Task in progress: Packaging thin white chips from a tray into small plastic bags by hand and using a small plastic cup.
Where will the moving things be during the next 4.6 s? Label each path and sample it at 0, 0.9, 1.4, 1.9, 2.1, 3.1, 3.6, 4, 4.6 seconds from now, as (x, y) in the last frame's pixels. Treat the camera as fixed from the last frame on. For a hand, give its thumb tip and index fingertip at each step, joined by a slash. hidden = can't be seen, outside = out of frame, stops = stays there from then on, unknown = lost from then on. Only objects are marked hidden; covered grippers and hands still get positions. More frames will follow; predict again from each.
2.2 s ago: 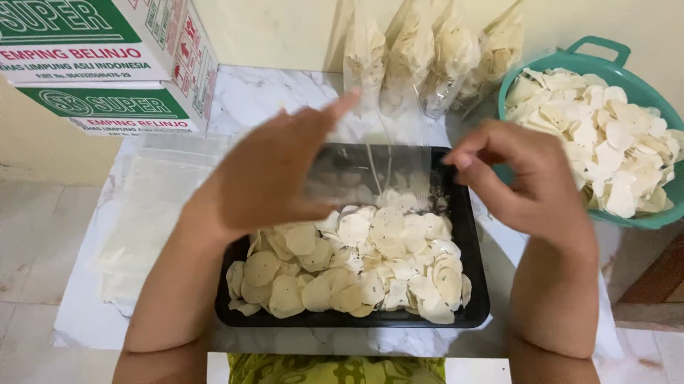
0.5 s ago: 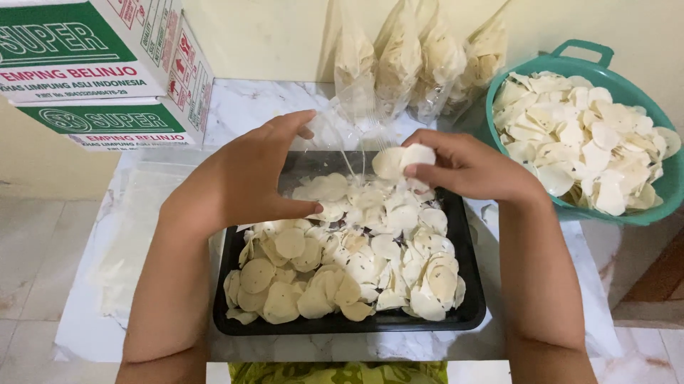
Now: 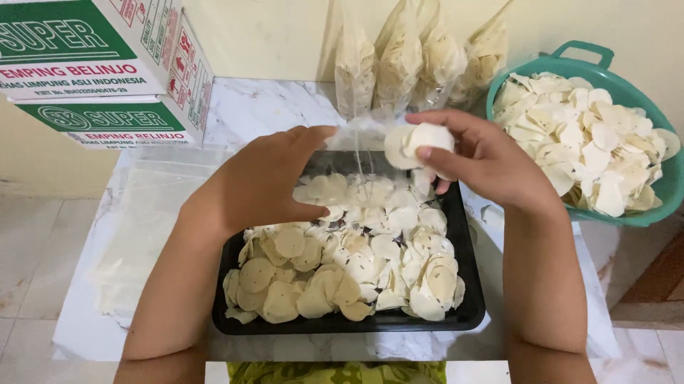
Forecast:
clear plastic zip bag: (353, 165) (356, 163) (354, 159) (355, 179) (365, 184) (318, 156) (327, 150) (331, 156) (353, 179)
handful of white chips: (417, 145) (388, 162) hidden hidden hidden hidden hidden hidden hidden
handful of white chips: hidden hidden hidden hidden hidden hidden (379, 200) (416, 144) (392, 168)
left hand: (320, 215)/(331, 129) (322, 214)/(332, 129) (331, 228)/(332, 104) (360, 236)/(351, 113) (355, 240)/(363, 143) (337, 196)/(323, 105) (339, 197)/(328, 97) (336, 195)/(329, 95) (353, 228)/(362, 129)
right hand: (424, 155)/(405, 122) (419, 152)/(422, 144) (454, 129)/(457, 94) (379, 220)/(370, 164) (367, 238)/(365, 165) (387, 225)/(365, 210) (387, 197)/(381, 196) (435, 136)/(430, 138) (412, 160)/(406, 148)

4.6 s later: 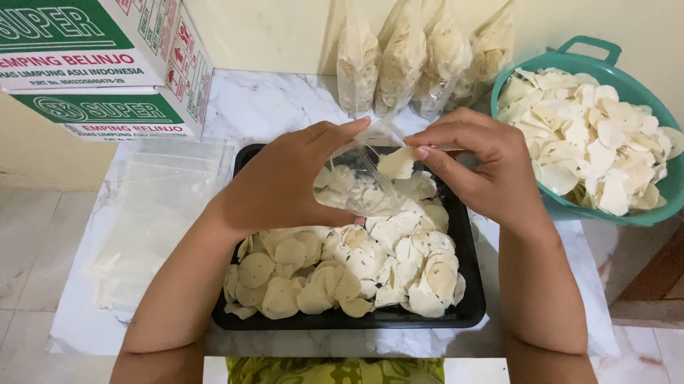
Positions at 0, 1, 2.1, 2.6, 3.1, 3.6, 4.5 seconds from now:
clear plastic zip bag: (358, 173) (359, 162) (356, 154) (363, 162) (372, 182) (375, 184) (309, 128)
handful of white chips: hidden hidden (405, 179) (446, 143) (427, 164) hidden hidden
left hand: (357, 223)/(368, 121) (362, 210)/(350, 94) (354, 208)/(346, 94) (358, 212)/(354, 120) (366, 224)/(376, 131) (369, 226)/(380, 130) (333, 162)/(275, 45)
right hand: (419, 154)/(413, 141) (428, 143)/(418, 143) (399, 190)/(385, 177) (438, 138)/(454, 117) (423, 147)/(437, 139) (403, 187)/(411, 160) (408, 233)/(361, 205)

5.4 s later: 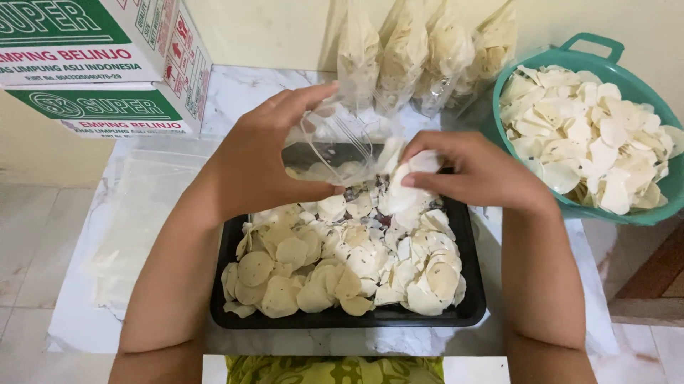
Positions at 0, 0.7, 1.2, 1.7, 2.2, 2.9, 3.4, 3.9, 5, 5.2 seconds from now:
clear plastic zip bag: (337, 144) (359, 176) (365, 179) (366, 176) (369, 179) (369, 170) (359, 160) (354, 155) stops
handful of white chips: (408, 176) (427, 194) (436, 183) (434, 164) (444, 171) hidden hidden hidden hidden hidden
handful of white chips: hidden hidden hidden hidden hidden hidden hidden hidden (410, 159) (443, 133)
left hand: (335, 196)/(338, 87) (345, 226)/(373, 130) (352, 226)/(377, 133) (351, 224)/(376, 129) (352, 225)/(378, 129) (359, 221)/(374, 112) (346, 214)/(355, 93) (343, 211)/(350, 89) (350, 210)/(350, 88) (349, 208)/(357, 98)
right hand: (411, 183)/(407, 169) (433, 209)/(421, 190) (444, 186)/(435, 162) (435, 163)/(425, 147) (419, 177)/(409, 166) (412, 155)/(412, 149) (447, 208)/(461, 218) (405, 186)/(415, 191) (411, 172)/(406, 169) (435, 146)/(429, 137)

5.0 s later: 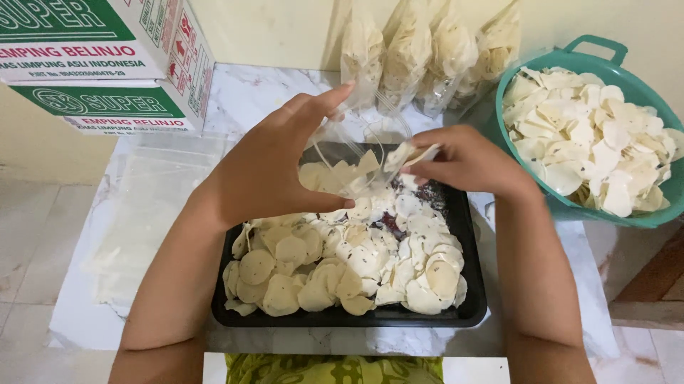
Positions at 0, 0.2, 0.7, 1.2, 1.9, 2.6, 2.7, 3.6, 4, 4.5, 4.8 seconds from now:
clear plastic zip bag: (353, 155) (358, 155) (369, 176) (370, 177) (369, 174) (369, 171) (364, 153) (372, 157) (376, 126) (373, 122) (369, 130)
handful of white chips: (410, 159) (443, 133) (436, 154) (430, 156) (435, 138) (404, 137) hidden hidden hidden hidden hidden
left hand: (351, 210)/(352, 87) (350, 207)/(358, 98) (367, 227)/(381, 116) (370, 227)/(380, 117) (372, 225)/(379, 116) (368, 221)/(375, 108) (373, 194)/(340, 126) (324, 155)/(324, 114) (340, 143)/(344, 139) (331, 143)/(315, 167) (322, 154)/(306, 172)
right hand: (411, 171)/(407, 169) (436, 145)/(430, 137) (446, 168)/(425, 113) (443, 165)/(424, 116) (440, 144)/(458, 106) (418, 154)/(416, 121) (442, 140)/(447, 115) (425, 161)/(430, 124) (415, 152)/(409, 141) (412, 149)/(409, 149) (402, 151)/(411, 157)

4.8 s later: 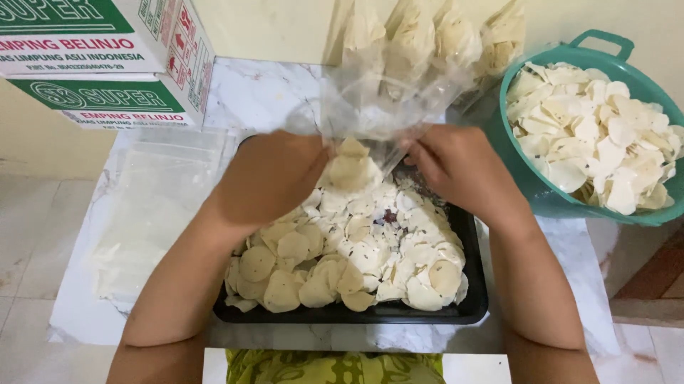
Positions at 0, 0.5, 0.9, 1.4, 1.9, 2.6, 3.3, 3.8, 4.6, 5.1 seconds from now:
clear plastic zip bag: (372, 128) (370, 133) (361, 150) (356, 135) (350, 137) (276, 118) (272, 117) (331, 155) (352, 165) (346, 157)
handful of white chips: hidden hidden hidden hidden hidden hidden hidden (402, 180) (374, 128) hidden
left hand: (324, 151)/(308, 170) (329, 157)/(308, 178) (324, 156)/(308, 174) (318, 142)/(281, 37) (394, 206)/(299, 50) (329, 136)/(197, 11) (323, 138)/(213, 12) (353, 206)/(327, 53) (375, 230)/(352, 69) (370, 220)/(335, 60)
right hand: (405, 149)/(414, 156) (405, 159)/(413, 169) (398, 167)/(411, 179) (387, 175)/(385, 171) (372, 196)/(382, 195) (328, 251)/(308, 204) (350, 234)/(329, 207) (414, 180)/(406, 177) (396, 140)/(382, 119) (406, 167)/(416, 167)

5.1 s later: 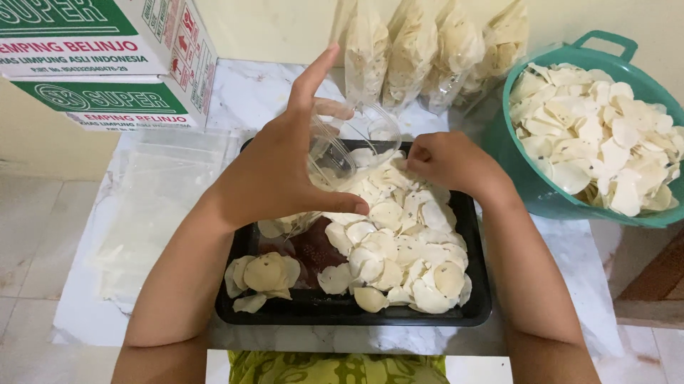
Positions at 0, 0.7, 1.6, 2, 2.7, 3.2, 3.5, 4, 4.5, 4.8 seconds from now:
clear plastic zip bag: (347, 155) (350, 156) (358, 168) (355, 161) (346, 153) (329, 146) (339, 143) (358, 162) stops
handful of white chips: hidden (392, 155) (396, 135) hidden hidden hidden hidden hidden hidden hidden
handful of white chips: hidden hidden hidden hidden hidden (386, 176) (391, 161) (411, 126) (398, 132) hidden
left hand: (372, 219)/(336, 56) (370, 220)/(342, 62) (379, 223)/(358, 76) (376, 222)/(354, 69) (332, 232)/(341, 69) (333, 222)/(330, 65) (351, 216)/(341, 88) (363, 224)/(358, 111) stops
right hand: (408, 165)/(418, 164) (395, 172)/(390, 165) (419, 148)/(410, 128) (412, 177)/(407, 155) (398, 219)/(367, 174) (397, 184)/(394, 177) (402, 165)/(397, 163) (420, 140)/(421, 131) (419, 140)/(410, 129) (410, 147)/(406, 126)

